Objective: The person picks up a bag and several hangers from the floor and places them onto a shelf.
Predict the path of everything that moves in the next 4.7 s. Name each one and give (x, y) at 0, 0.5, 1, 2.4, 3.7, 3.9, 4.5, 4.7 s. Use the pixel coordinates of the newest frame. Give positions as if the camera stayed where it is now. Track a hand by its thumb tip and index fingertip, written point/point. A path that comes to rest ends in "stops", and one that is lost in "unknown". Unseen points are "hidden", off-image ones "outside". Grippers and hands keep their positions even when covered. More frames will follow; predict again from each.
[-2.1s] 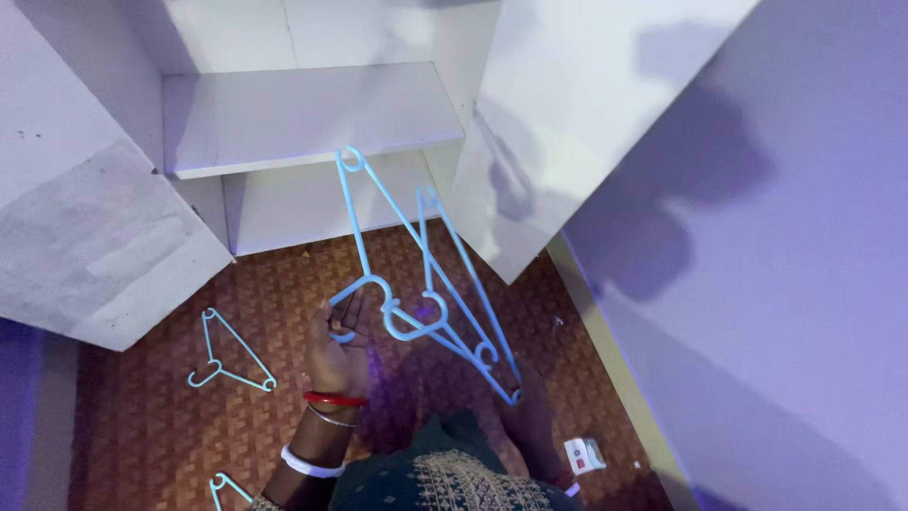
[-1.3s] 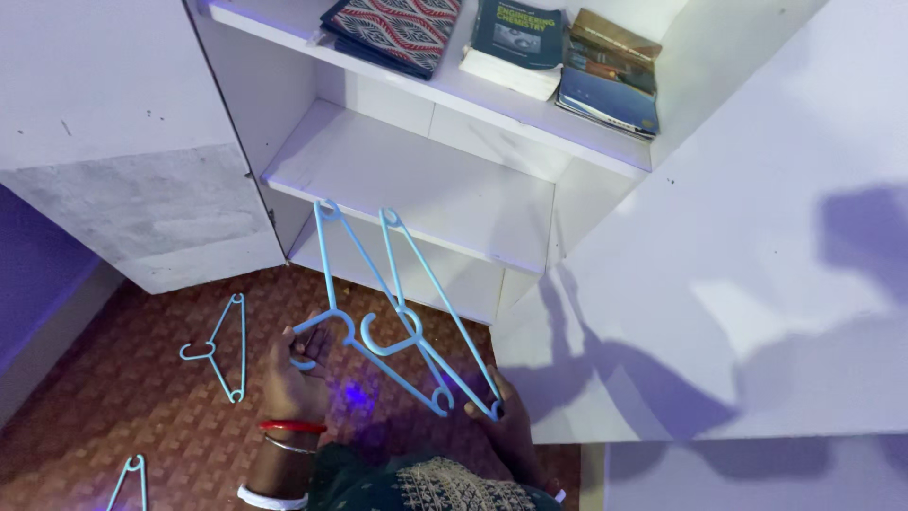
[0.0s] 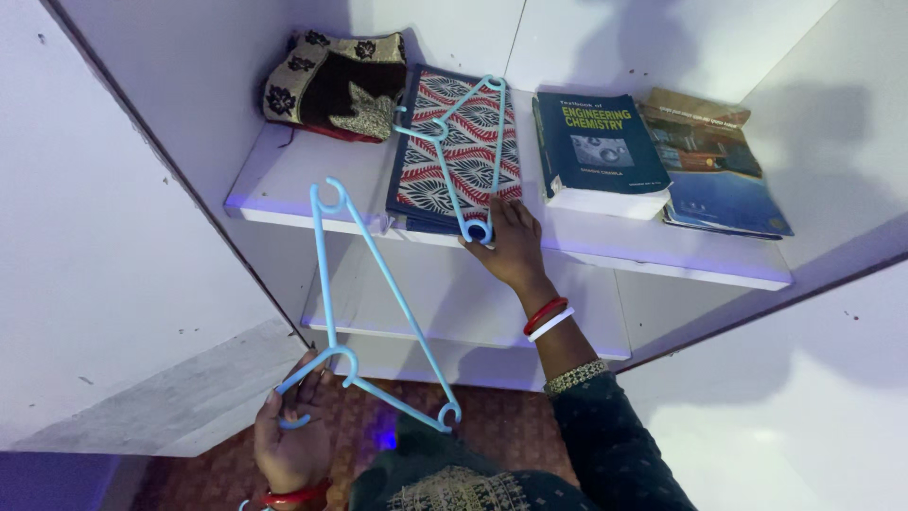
light blue plastic hanger: (472, 153) (472, 154) (472, 154) (472, 154) (482, 125) (478, 77) (436, 123) (439, 123)
light blue plastic hanger: (372, 315) (397, 278) (492, 201) (362, 401) (337, 322) (339, 322) (363, 281) (373, 254)
left hand: (266, 395)/(293, 415) (285, 355)/(314, 373) (335, 313)/(375, 305) (237, 369)/(308, 365) (290, 400)/(310, 381) (291, 401)/(311, 381) (325, 365)/(344, 343) (344, 339)/(363, 317)
right hand: (464, 242)/(496, 196) (485, 305)/(498, 253) (544, 303)/(532, 280) (527, 334)/(511, 319) (487, 212)/(493, 201) (500, 203)/(504, 190) (504, 196)/(506, 177) (456, 311)/(445, 286)

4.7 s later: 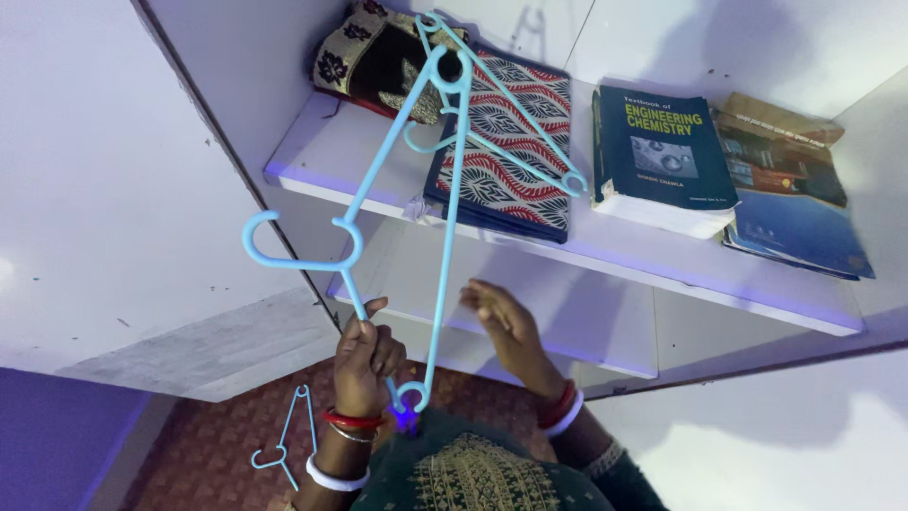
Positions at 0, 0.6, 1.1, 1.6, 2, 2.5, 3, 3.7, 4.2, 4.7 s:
light blue plastic hanger: (494, 116) (494, 116) (494, 116) (484, 109) (489, 125) (438, 277) (468, 488) (532, 404) (541, 290) (552, 267)
light blue plastic hanger: (404, 241) (508, 148) (468, 114) (487, 112) (491, 116) (467, 214) (475, 433) (529, 383) (544, 285) (557, 265)
left hand: (365, 324)/(386, 304) (442, 327)/(455, 309) (377, 354)/(394, 347) (361, 393)/(372, 385) (427, 429)/(437, 416) outside/(455, 486) (501, 436)/(504, 415) (520, 425)/(527, 425) (483, 472)/(492, 469) (476, 486)/(489, 480)
right hand: (482, 311)/(474, 284) (541, 275)/(538, 246) (544, 163)/(552, 151) (525, 181)/(535, 165) (518, 183)/(530, 173) (526, 293)/(536, 282) (542, 471)/(538, 443) (553, 435)/(553, 426) (570, 321)/(588, 289) (557, 466)/(559, 461)

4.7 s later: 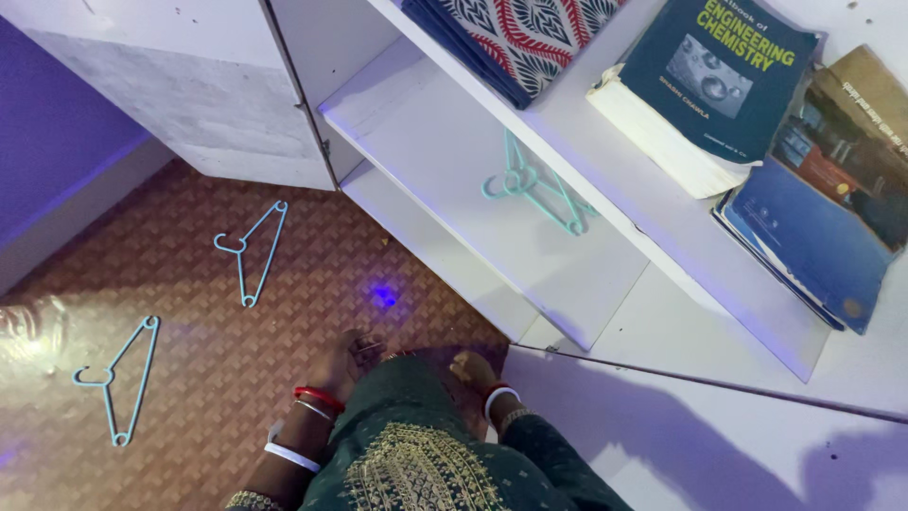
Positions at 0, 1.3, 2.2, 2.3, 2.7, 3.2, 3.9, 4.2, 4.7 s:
left hand: (353, 331)/(369, 334) outside outside outside outside outside outside outside outside
right hand: (445, 366)/(451, 364) outside outside outside outside outside outside outside outside

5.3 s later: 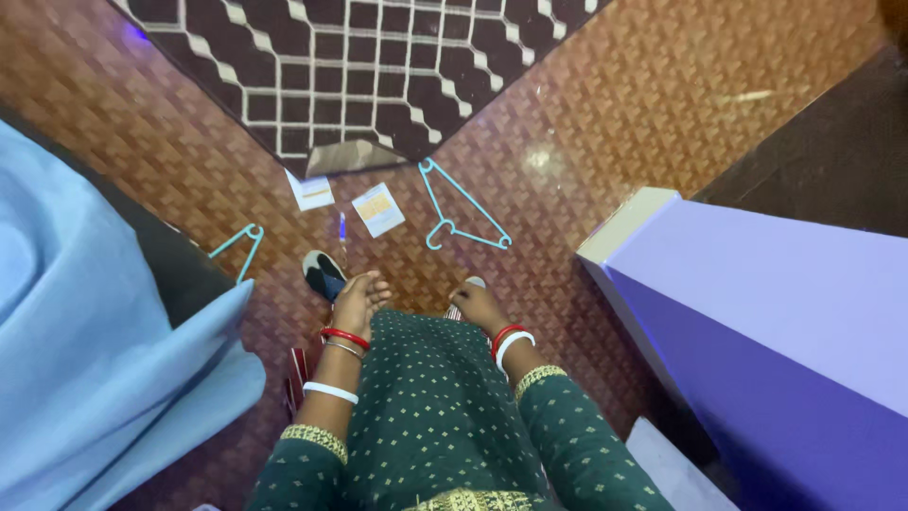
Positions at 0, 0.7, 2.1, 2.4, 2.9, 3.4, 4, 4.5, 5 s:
light blue plastic hanger: (460, 207) (460, 207) (375, 250) (321, 280) (377, 272) (376, 273) (375, 263) (399, 289) (427, 281)
light blue plastic hanger: (238, 253) (238, 253) (238, 253) (238, 253) (238, 253) (268, 264) (344, 243) (399, 253) (478, 292)
left hand: (369, 277)/(379, 276) (439, 306)/(443, 305) (408, 283)/(386, 282) (371, 286)/(368, 288) (358, 288)/(366, 288) (363, 291)/(367, 289) (399, 285)/(394, 283) (416, 274)/(412, 271) (421, 297)/(419, 289)
right hand: (453, 298)/(455, 296) (470, 254)/(468, 252) (403, 270)/(397, 264) (362, 272)/(357, 277) (277, 266)/(277, 259) (285, 256)/(277, 248) (385, 233)/(386, 229) (431, 289)/(428, 270) (499, 345)/(517, 300)

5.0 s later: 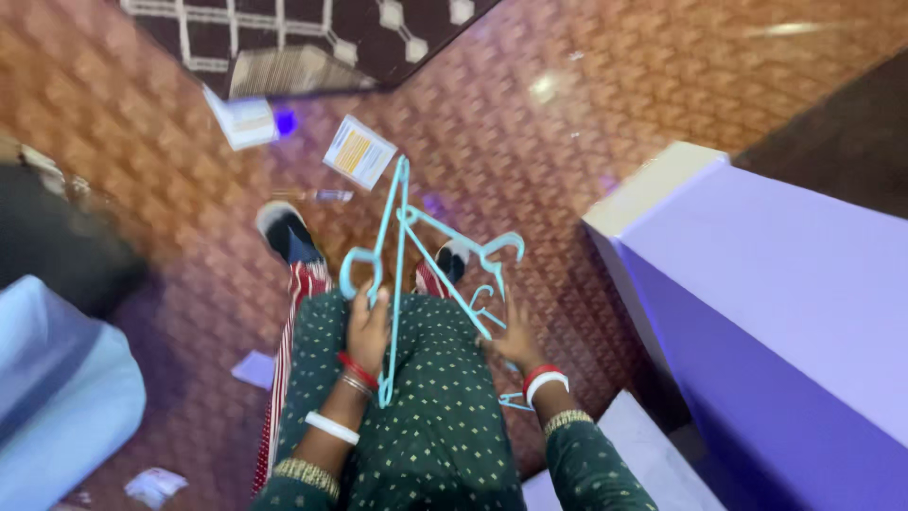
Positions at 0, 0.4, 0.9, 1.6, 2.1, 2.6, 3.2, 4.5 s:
light blue plastic hanger: (390, 277) (399, 261) (451, 305) outside outside outside outside outside
light blue plastic hanger: (461, 270) (532, 360) (465, 477) outside outside outside outside outside
left hand: (383, 293)/(381, 279) (384, 297)/(390, 279) (413, 312)/(415, 288) outside outside outside outside outside
right hand: (480, 345)/(507, 291) (499, 448)/(527, 423) outside outside outside outside outside outside

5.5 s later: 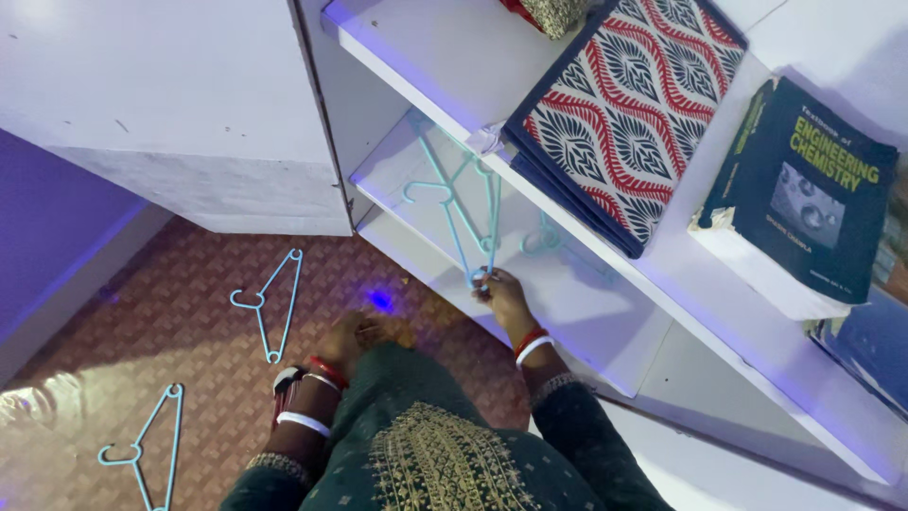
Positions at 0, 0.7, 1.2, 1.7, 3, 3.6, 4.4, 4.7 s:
light blue plastic hanger: (278, 304) (278, 304) (278, 304) (278, 304) (278, 304) (274, 300) (145, 490) (145, 482)
light blue plastic hanger: (159, 451) (159, 451) (159, 451) (159, 451) (159, 451) (159, 451) (159, 451) (172, 439)
left hand: (360, 311)/(373, 308) (275, 374)/(284, 371) (126, 503)/(134, 506) (139, 497)/(151, 485) (258, 385)/(262, 378) (243, 394)/(248, 386) (171, 469)/(174, 461) (167, 476)/(170, 465)
right hand: (489, 270)/(485, 265) (415, 345)/(413, 348) (258, 392)/(265, 390) (223, 376)/(228, 377) (298, 323)/(304, 323) (285, 329)/(286, 329) (184, 402)/(180, 401) (205, 393)/(191, 392)

